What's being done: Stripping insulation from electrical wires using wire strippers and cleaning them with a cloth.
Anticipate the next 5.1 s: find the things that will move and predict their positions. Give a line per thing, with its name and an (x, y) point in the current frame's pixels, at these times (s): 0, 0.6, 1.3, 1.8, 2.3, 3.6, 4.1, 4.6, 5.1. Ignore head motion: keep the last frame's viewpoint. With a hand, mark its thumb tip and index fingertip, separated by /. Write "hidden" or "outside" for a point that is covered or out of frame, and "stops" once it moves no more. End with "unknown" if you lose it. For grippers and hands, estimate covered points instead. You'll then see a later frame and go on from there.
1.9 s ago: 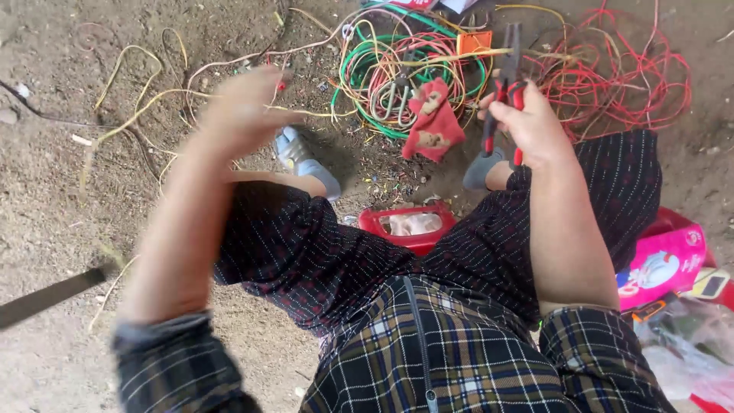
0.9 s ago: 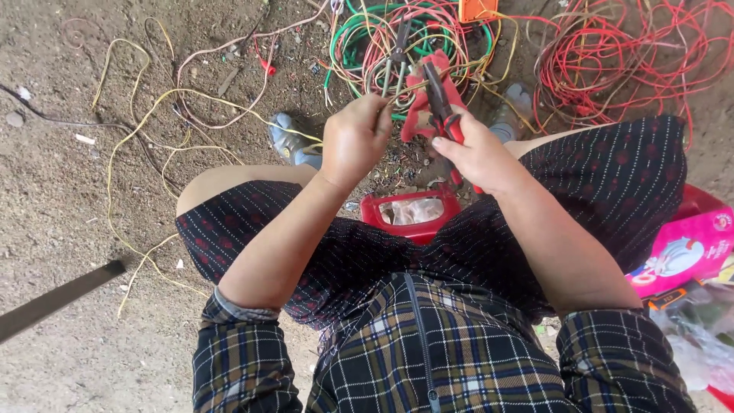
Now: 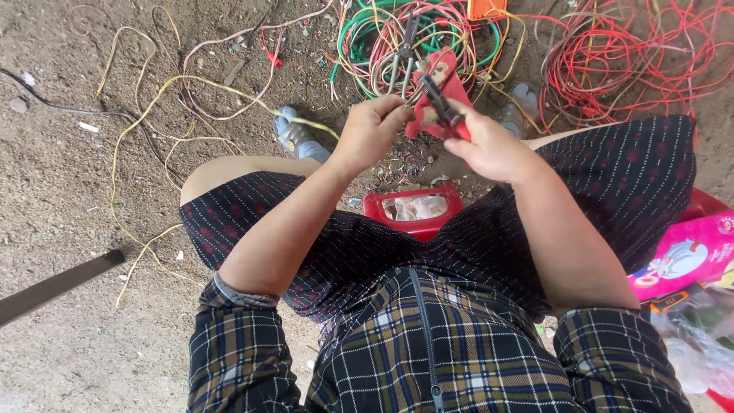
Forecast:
red and black handled pliers: (445, 111) (449, 99) (427, 116) (437, 107) (454, 99) (479, 84) (485, 79) (485, 78) (465, 90)
long yellow wire: (396, 110) (390, 116) (385, 116) (385, 121) (385, 116) (393, 134) (348, 74) (378, 122) (374, 105)
left hand: (406, 111)/(414, 112) (400, 119)/(407, 124) (399, 115)/(402, 107) (398, 120)/(406, 120) (400, 119)/(410, 125) (404, 145)/(411, 146) (355, 74)/(369, 80) (382, 132)/(389, 134) (376, 106)/(377, 111)
right hand: (444, 150)/(444, 102) (456, 129)/(455, 89) (429, 153)/(423, 116) (439, 142)/(440, 101) (450, 125)/(454, 85) (472, 116)/(479, 78) (477, 107)/(488, 71) (474, 107)/(485, 74) (459, 119)/(463, 81)

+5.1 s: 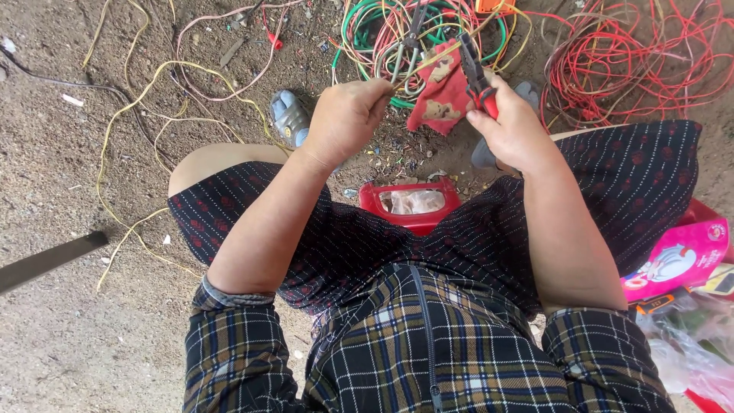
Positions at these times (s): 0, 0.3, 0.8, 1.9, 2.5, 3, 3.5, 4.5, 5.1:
red and black handled pliers: (478, 83) (470, 82) (487, 84) (458, 87) (433, 98) (438, 86) (447, 85) (466, 86) (460, 85)
long yellow wire: (384, 92) (374, 74) (385, 65) (395, 92) (387, 80) (356, 96) (351, 93) (403, 82) (404, 79)
left hand: (386, 93)/(387, 98) (357, 92)/(369, 87) (384, 68)/(387, 69) (403, 102)/(401, 110) (396, 89)/(386, 98) outside (635, 267)/(646, 220) (415, 94)/(411, 91) (409, 79)/(399, 83)
right hand: (471, 113)/(477, 73) (475, 111)/(476, 70) (472, 107)/(476, 79) (460, 112)/(456, 70) (437, 128)/(433, 93) (446, 116)/(446, 82) (439, 119)/(441, 82) (462, 119)/(469, 80) (467, 110)/(465, 64)

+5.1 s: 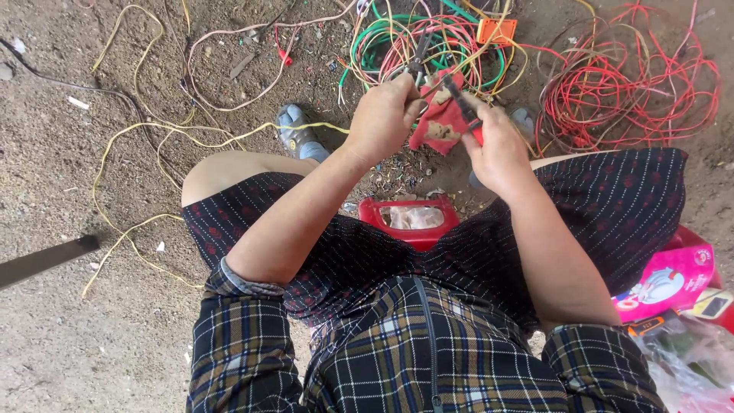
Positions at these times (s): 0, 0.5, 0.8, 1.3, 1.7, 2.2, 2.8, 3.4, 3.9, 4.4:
red and black handled pliers: (464, 109) (468, 104) (460, 116) (468, 110) (445, 116) (452, 120) (468, 121) (454, 118) (455, 121) (478, 116)
long yellow wire: (413, 101) (412, 106) (418, 101) (415, 119) (408, 116) (408, 104) (414, 104) (408, 104) (414, 111) (409, 114)
left hand: (417, 102)/(408, 104) (413, 107)/(419, 122) (421, 105)/(424, 107) (415, 124)/(424, 129) (413, 118)/(412, 112) (416, 105)/(414, 113) (417, 105)/(416, 105) (411, 99)/(413, 109) (421, 118)/(419, 124) (417, 117)/(409, 129)
right hand: (470, 132)/(470, 90) (479, 132)/(474, 87) (459, 140)/(455, 113) (461, 136)/(468, 109) (461, 138)/(456, 100) (452, 147)/(452, 112) (453, 144)/(455, 115) (452, 147)/(457, 112) (453, 153)/(453, 123) (465, 135)/(467, 108)

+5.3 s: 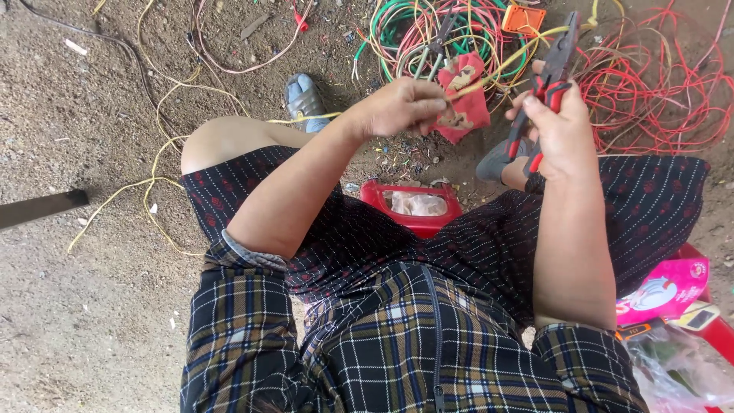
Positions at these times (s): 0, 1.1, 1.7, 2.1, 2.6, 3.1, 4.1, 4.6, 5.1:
red and black handled pliers: (548, 87) (545, 91) (471, 110) (468, 123) (480, 103) (504, 107) (499, 105) (495, 103) (486, 114)
long yellow wire: (443, 101) (402, 92) (416, 103) (421, 125) (421, 145) (400, 62) (391, 46) (402, 66) (410, 91)
left hand: (444, 100)/(444, 118) (396, 104)/(387, 106) (416, 112)/(401, 113) (412, 130)/(409, 131) (425, 148)/(430, 157) (402, 72)/(402, 94) (395, 60)/(398, 66) (405, 68)/(396, 78) (411, 81)/(398, 92)
right hand: (526, 102)/(532, 70) (528, 106)/(539, 75) (469, 142)/(470, 111) (461, 141)/(464, 110) (467, 143)/(473, 109) (491, 124)/(500, 94) (483, 118)/(497, 96) (479, 124)/(484, 99) (472, 136)/(468, 116)

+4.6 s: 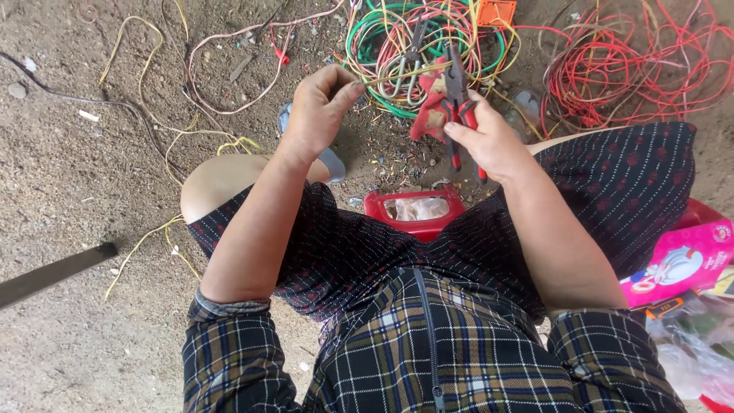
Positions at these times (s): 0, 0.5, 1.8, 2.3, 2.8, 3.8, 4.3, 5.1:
red and black handled pliers: (460, 101) (453, 113) (538, 79) (533, 83) (476, 95) (464, 110) (465, 107) (452, 130)
long yellow wire: (360, 84) (368, 106) (295, 80) (282, 114) (272, 144) (419, 128) (401, 78) (412, 101)
left hand: (363, 85)/(356, 96) (367, 97)/(358, 109) (284, 94)/(284, 104) unknown
right hand: (447, 123)/(450, 99) (443, 136)/(437, 118) (515, 86)/(521, 61) (524, 76)/(532, 53) (468, 99)/(465, 82) (457, 143)/(459, 109) (448, 129)/(455, 103) (439, 145)/(435, 127)

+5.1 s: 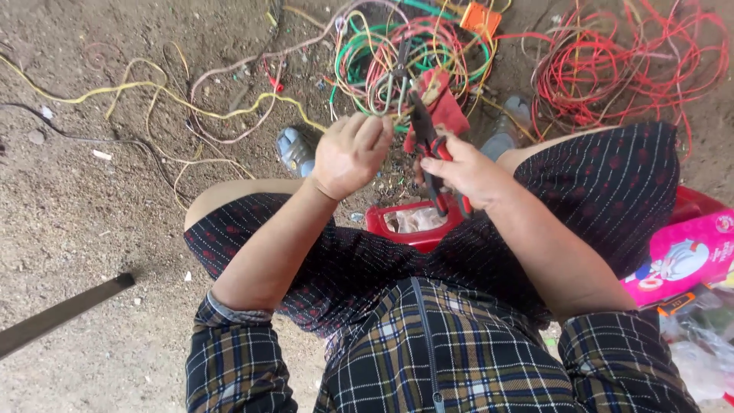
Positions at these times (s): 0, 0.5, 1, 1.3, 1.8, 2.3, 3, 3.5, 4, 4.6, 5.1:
red and black handled pliers: (431, 145) (426, 128) (419, 153) (408, 149) (434, 131) (424, 129) (433, 121) (440, 124) (422, 142) (429, 125) (413, 147)
long yellow wire: (388, 122) (388, 141) (375, 125) (376, 130) (365, 139) (361, 126) (372, 115) (374, 123) (375, 122) (368, 125) (367, 117)
left hand: (384, 126)/(386, 128) (387, 141)/(397, 149) (371, 129)/(370, 134) (379, 133)/(379, 136) (367, 146)/(371, 161) (364, 137)/(362, 140) (363, 108)/(384, 121) (374, 125)/(378, 125) (377, 128)/(380, 127) (373, 132)/(377, 144) (356, 127)/(361, 134)
right hand: (420, 160)/(415, 143) (423, 155)/(426, 125) (410, 172)/(408, 151) (404, 180)/(411, 142) (427, 155)/(426, 128) (423, 162)/(425, 130) (423, 148)/(428, 118) (436, 148)/(439, 118) (414, 159)/(413, 137) (426, 150)/(432, 114) (406, 166)/(401, 143)

